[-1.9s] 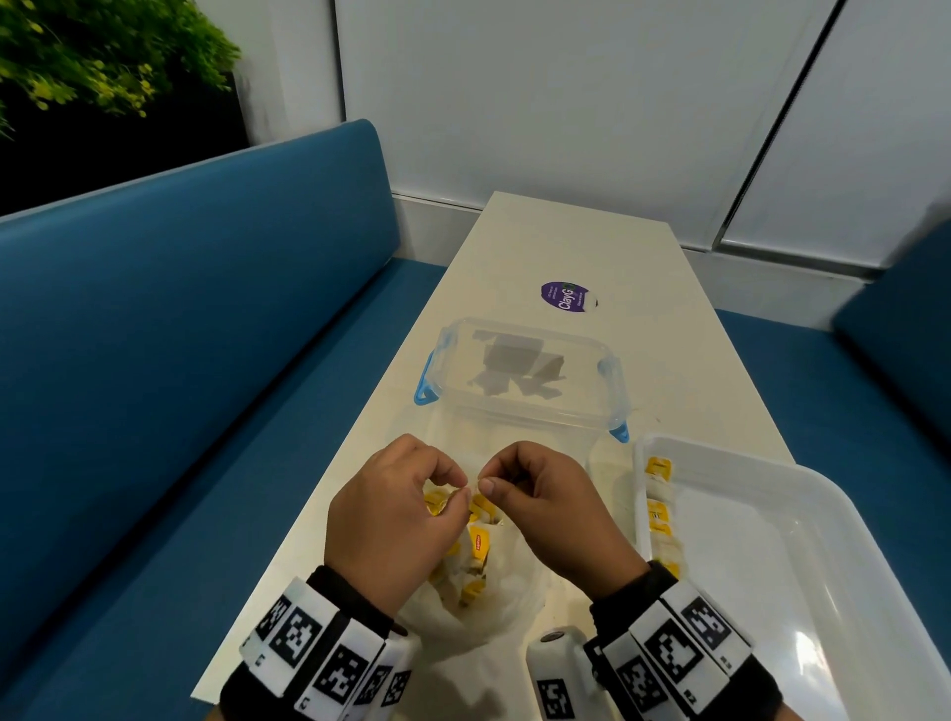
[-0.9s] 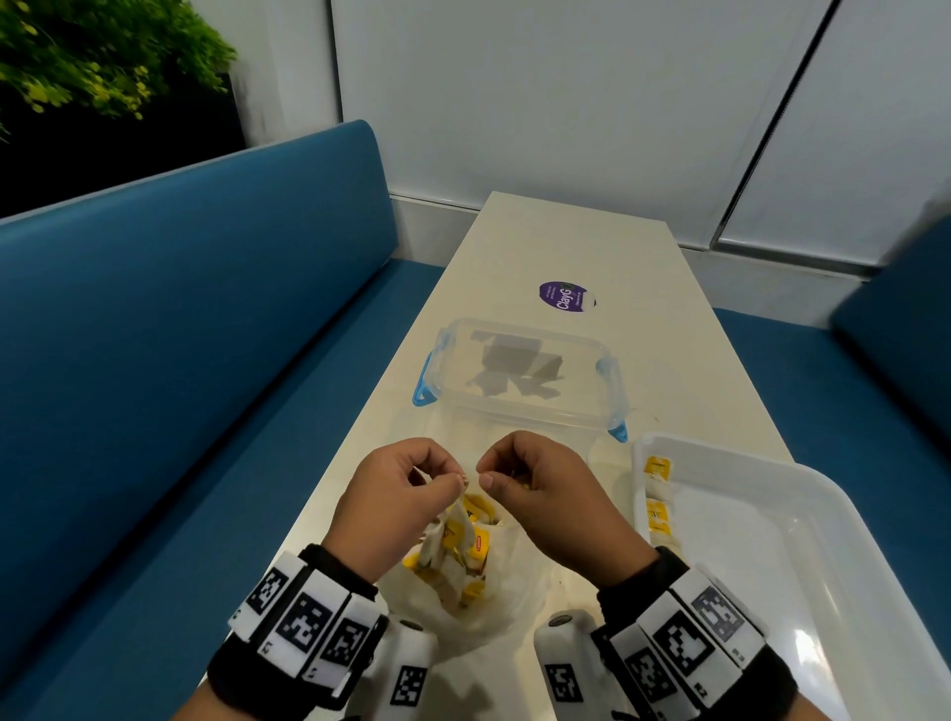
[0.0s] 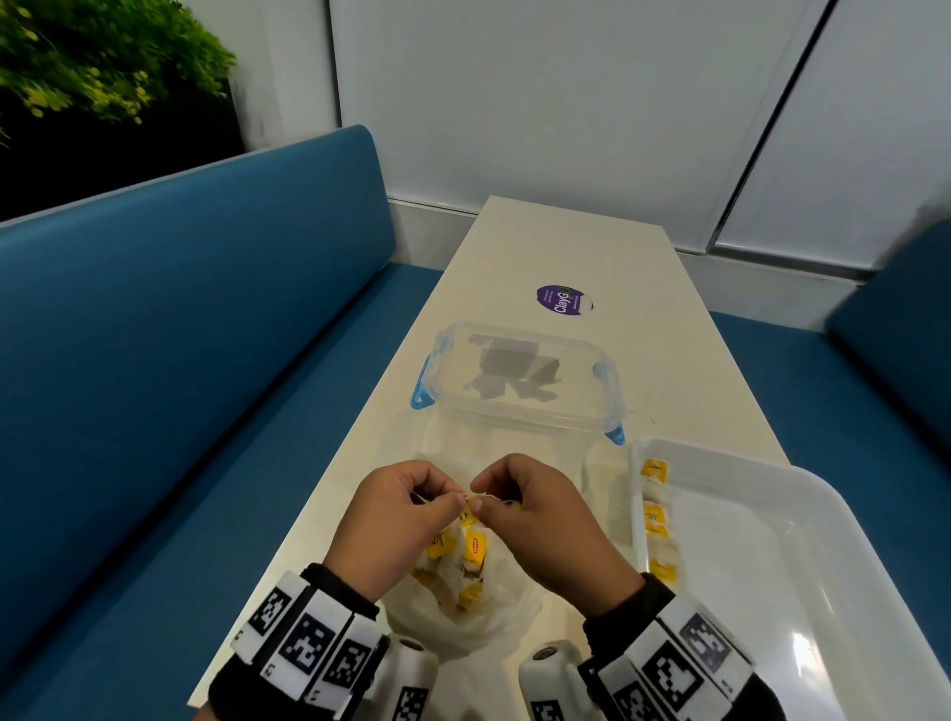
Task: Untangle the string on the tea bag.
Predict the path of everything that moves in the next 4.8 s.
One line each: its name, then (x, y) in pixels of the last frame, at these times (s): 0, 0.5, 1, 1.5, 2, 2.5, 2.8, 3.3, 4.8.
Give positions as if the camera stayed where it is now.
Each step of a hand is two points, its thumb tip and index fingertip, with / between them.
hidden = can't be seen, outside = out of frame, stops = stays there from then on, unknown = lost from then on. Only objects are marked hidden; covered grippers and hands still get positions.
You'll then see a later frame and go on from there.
right hand: (466, 490)/(470, 488) (465, 477)/(466, 494) (471, 465)/(470, 480) (466, 469)/(465, 482) (464, 472)/(465, 483) (462, 471)/(464, 486) (461, 470)/(461, 484) (456, 495)/(459, 512) (472, 489)/(471, 501)

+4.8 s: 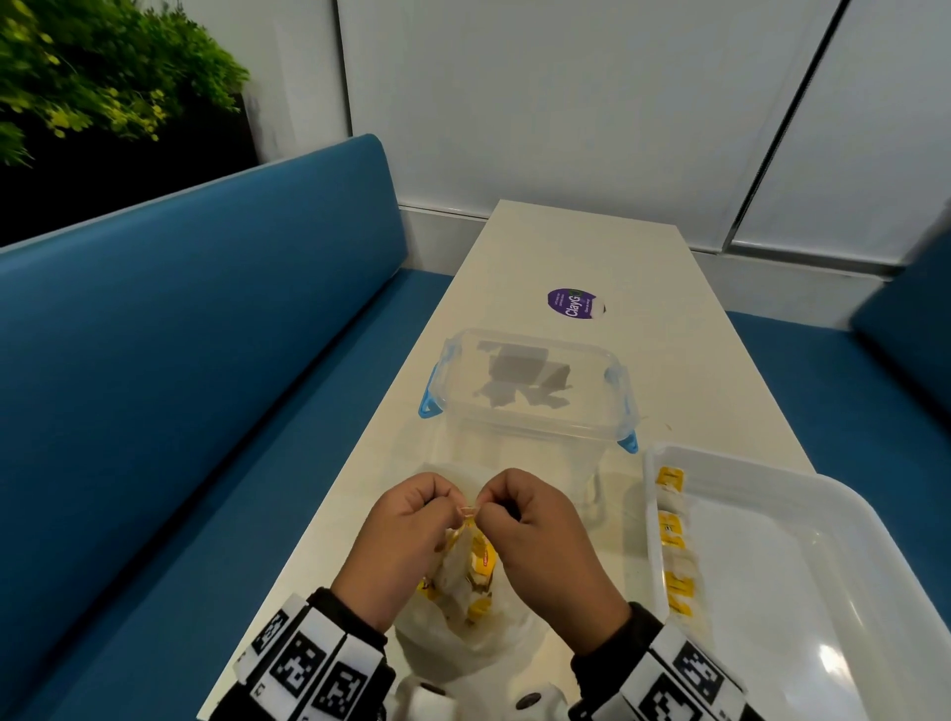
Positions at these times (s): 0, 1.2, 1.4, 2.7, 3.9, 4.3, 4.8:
left hand: (453, 505)/(465, 518) (437, 491)/(438, 498) (449, 504)/(456, 494) (443, 474)/(432, 506) (434, 474)/(439, 508) (476, 511)/(462, 514) (443, 496)/(457, 503)
right hand: (479, 501)/(477, 514) (489, 520)/(481, 532) (494, 520)/(490, 533) (501, 521)/(502, 536) (481, 494)/(468, 507) (486, 485)/(473, 500) (458, 510)/(462, 522)

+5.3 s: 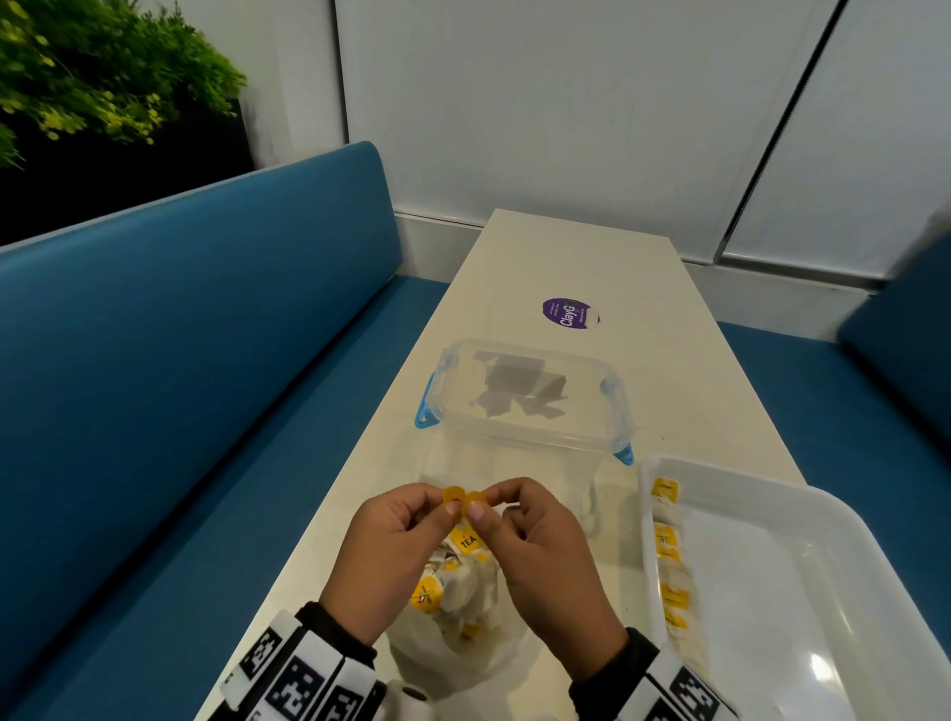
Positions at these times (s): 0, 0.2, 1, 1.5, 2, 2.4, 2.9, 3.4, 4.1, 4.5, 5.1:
left hand: (454, 499)/(472, 515) (453, 499)/(465, 494) (468, 541)/(474, 537) (463, 540)/(477, 528) (417, 504)/(424, 529) (427, 498)/(429, 526) (439, 490)/(444, 519) (449, 486)/(451, 503) (446, 498)/(452, 476) (448, 511)/(456, 478) (475, 538)/(468, 513)
right hand: (471, 501)/(477, 508) (481, 495)/(477, 515) (502, 477)/(492, 490) (513, 475)/(502, 484) (487, 529)/(471, 529) (512, 497)/(495, 500) (508, 491)/(499, 494) (464, 536)/(484, 519) (469, 514)/(482, 552) (465, 500)/(489, 558) (485, 519)/(489, 539)

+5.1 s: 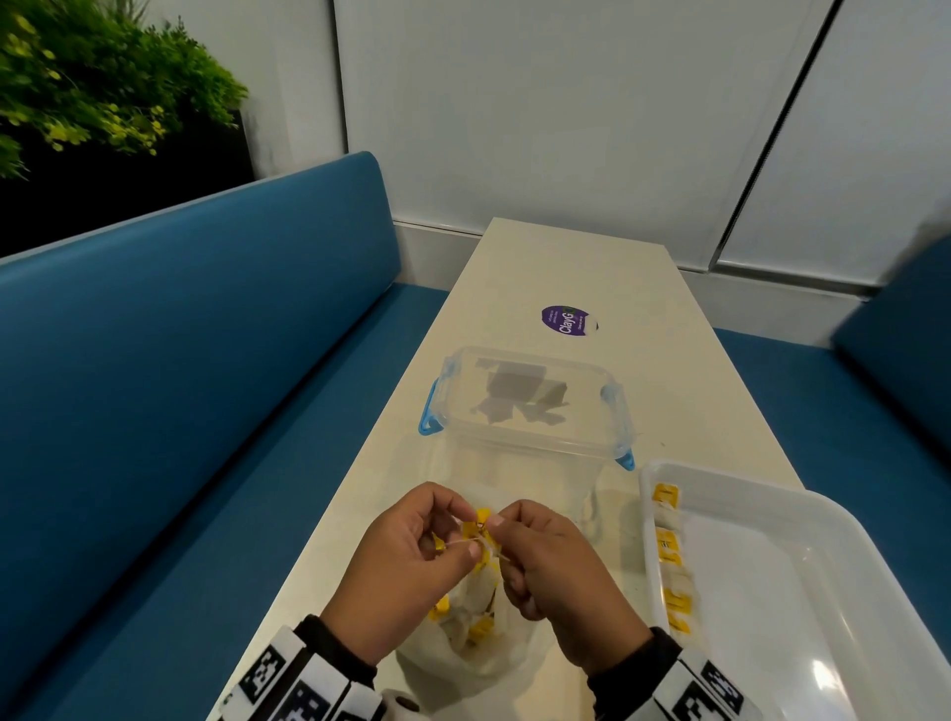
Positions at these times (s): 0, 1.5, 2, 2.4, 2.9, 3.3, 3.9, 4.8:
left hand: (481, 543)/(475, 518) (456, 563)/(450, 543) (456, 543)/(450, 541) (475, 541)/(477, 527) (494, 565)/(478, 505) (499, 557)/(476, 484) (487, 542)/(476, 510) (497, 549)/(480, 540)
right hand: (490, 524)/(495, 543) (498, 497)/(494, 510) (497, 498)/(490, 509) (501, 496)/(491, 509) (497, 497)/(490, 509) (482, 503)/(477, 513) (498, 499)/(493, 516) (517, 485)/(510, 498)

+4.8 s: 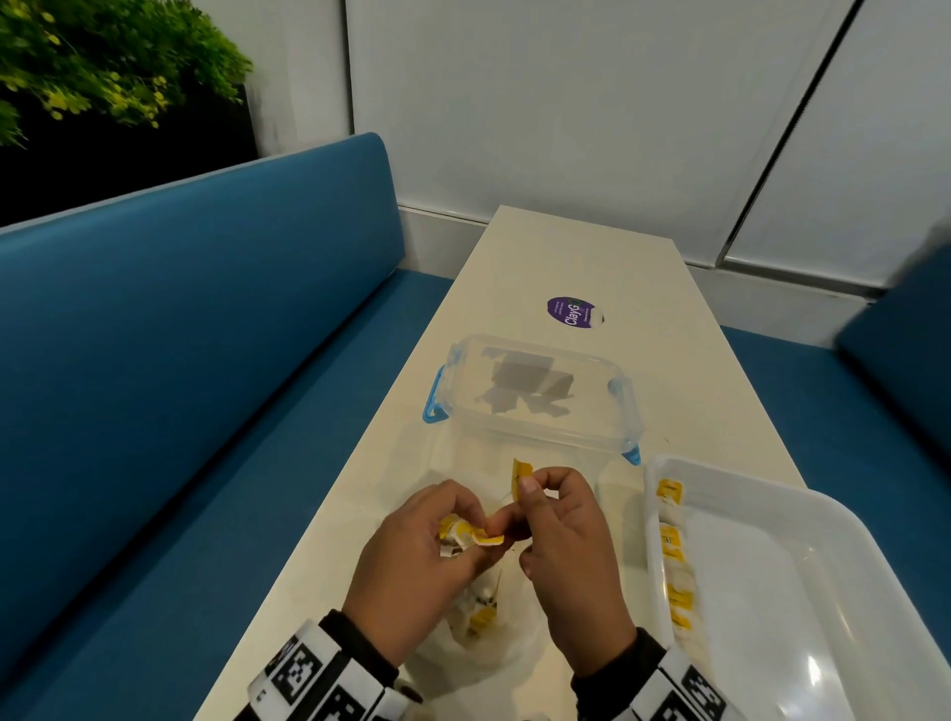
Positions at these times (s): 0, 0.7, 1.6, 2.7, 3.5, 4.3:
tangled tea bags with yellow tags: (481, 572) (507, 587) (491, 575) (469, 537) (509, 561) (489, 569)
left hand: (502, 541)/(485, 530) (425, 466)/(434, 478) (511, 510)/(516, 516) (452, 453)/(471, 428) (502, 573)/(529, 475) (479, 539)/(512, 473)
right hand: (524, 476)/(517, 490) (617, 492)/(613, 503) (497, 530)/(493, 481) (547, 493)/(535, 464) (635, 493)/(616, 484) (508, 563)/(526, 567)

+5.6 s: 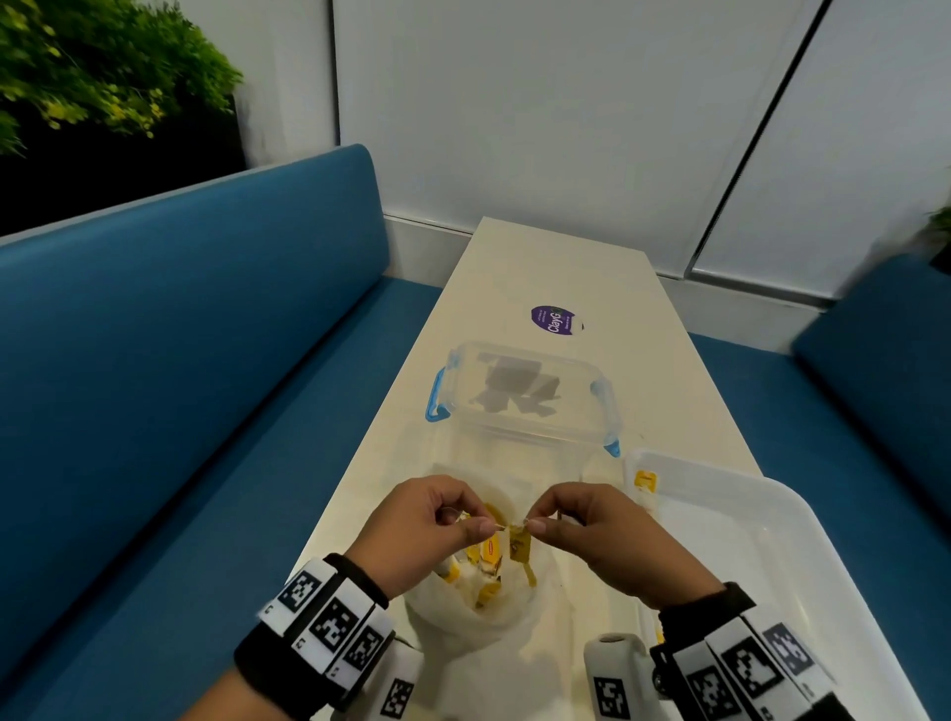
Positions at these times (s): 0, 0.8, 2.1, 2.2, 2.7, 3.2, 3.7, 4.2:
tangled tea bags with yellow tags: (513, 547) (482, 550) (522, 545) (521, 546) (518, 532) (524, 544) (493, 505) (491, 502)
left hand: (495, 527)/(498, 529) (484, 500)/(475, 508) (483, 498)/(471, 510) (483, 499)/(471, 511) (479, 507)/(484, 499) (497, 516)/(492, 508) (473, 489)/(470, 503) (486, 496)/(483, 502)
right hand: (517, 521)/(523, 532) (469, 532)/(485, 534) (522, 506)/(511, 527) (510, 496)/(512, 530) (519, 523)/(501, 492) (500, 506)/(496, 517) (503, 486)/(501, 503) (494, 500)/(504, 507)

